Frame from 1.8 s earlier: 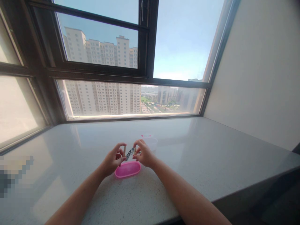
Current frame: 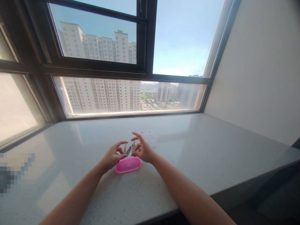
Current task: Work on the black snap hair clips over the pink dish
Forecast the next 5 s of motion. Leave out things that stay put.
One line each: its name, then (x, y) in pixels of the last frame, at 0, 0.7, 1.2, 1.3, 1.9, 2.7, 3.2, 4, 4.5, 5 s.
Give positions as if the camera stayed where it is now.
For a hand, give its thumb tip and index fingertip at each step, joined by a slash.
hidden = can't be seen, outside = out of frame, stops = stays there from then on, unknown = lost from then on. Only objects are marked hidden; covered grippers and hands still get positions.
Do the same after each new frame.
beige hair clip: (134, 146) (134, 147) (135, 146) (135, 146) (134, 144) (135, 140) stops
right hand: (132, 156)/(134, 133) (130, 155)/(130, 143) (132, 151)/(129, 144) (132, 150)/(130, 144) (133, 153)/(130, 142) (134, 146)/(134, 134) stops

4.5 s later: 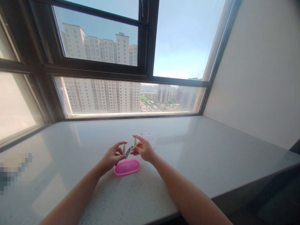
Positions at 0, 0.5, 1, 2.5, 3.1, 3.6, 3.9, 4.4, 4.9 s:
left hand: (128, 155)/(127, 143) (128, 155)/(127, 143) (128, 155)/(127, 143) (118, 142)/(125, 145) (125, 153)/(126, 143) (127, 155)/(125, 142) (127, 156)/(126, 143) (127, 157)/(126, 143) (127, 155)/(126, 142)
right hand: (133, 148)/(133, 136) (133, 148)/(134, 138) (133, 154)/(133, 141) (138, 143)/(134, 140) (133, 157)/(133, 141) stops

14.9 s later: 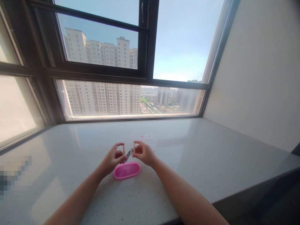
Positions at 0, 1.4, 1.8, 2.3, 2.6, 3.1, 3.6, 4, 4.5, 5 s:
right hand: (132, 157)/(133, 143) (131, 161)/(133, 147) (132, 160)/(131, 144) (132, 162)/(131, 149) (132, 162)/(131, 149) (132, 160)/(131, 145) stops

